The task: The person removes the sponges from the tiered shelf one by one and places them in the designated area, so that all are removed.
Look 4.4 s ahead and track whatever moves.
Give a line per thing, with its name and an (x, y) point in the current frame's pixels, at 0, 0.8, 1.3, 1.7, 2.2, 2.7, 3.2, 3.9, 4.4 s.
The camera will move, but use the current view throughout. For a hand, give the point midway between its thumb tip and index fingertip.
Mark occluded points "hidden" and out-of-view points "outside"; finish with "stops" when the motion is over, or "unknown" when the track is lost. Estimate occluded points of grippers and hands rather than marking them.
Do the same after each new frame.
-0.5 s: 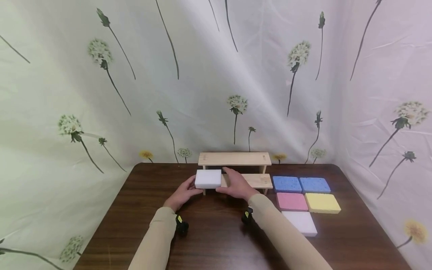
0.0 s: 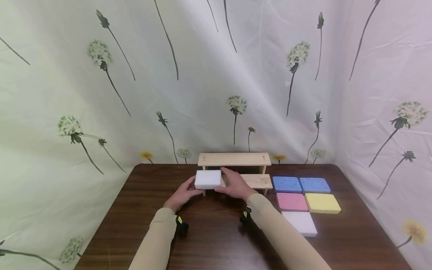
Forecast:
white rectangular sponge: (208, 178) (209, 179) (212, 179) (216, 179) (221, 181) (227, 182) (232, 185) (240, 187) (249, 188)
right hand: (209, 178) (210, 178) (214, 178) (218, 179) (223, 180) (228, 181) (233, 183) (241, 185) (250, 187)

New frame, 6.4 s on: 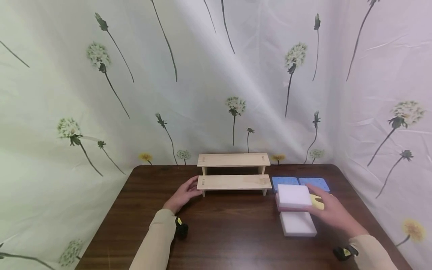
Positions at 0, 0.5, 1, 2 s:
white rectangular sponge: (294, 197) (304, 202) (311, 205) (329, 216)
right hand: (295, 194) (305, 200) (312, 205) (330, 215)

